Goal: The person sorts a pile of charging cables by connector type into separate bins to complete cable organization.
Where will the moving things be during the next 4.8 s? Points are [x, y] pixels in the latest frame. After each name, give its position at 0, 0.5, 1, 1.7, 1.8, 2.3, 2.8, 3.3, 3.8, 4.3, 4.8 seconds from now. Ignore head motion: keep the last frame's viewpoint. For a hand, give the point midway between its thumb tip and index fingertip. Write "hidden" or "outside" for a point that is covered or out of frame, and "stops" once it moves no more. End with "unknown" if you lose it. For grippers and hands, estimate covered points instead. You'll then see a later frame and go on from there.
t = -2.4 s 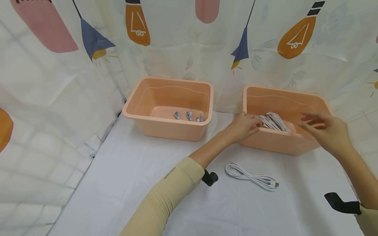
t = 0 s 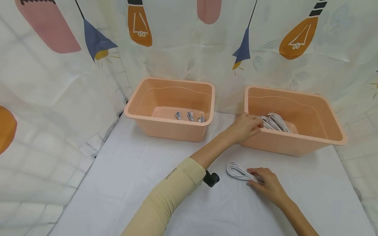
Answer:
coiled white charging cable: [252, 178] [252, 177] [253, 176] [263, 171] [265, 170] [274, 166] [286, 163] [295, 157] [303, 143] [305, 131] [304, 117]
right hand: [243, 178] [243, 179] [248, 180] [262, 176] [264, 176] [272, 172] [286, 168] [296, 163] [302, 146] [304, 136] [305, 123]

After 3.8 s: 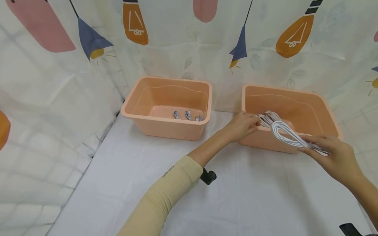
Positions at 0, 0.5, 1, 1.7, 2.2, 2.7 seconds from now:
coiled white charging cable: [299, 141] [301, 129] [301, 115] [298, 102] [287, 112] hidden
right hand: [299, 144] [301, 134] [301, 121] [296, 105] [297, 93] [292, 95]

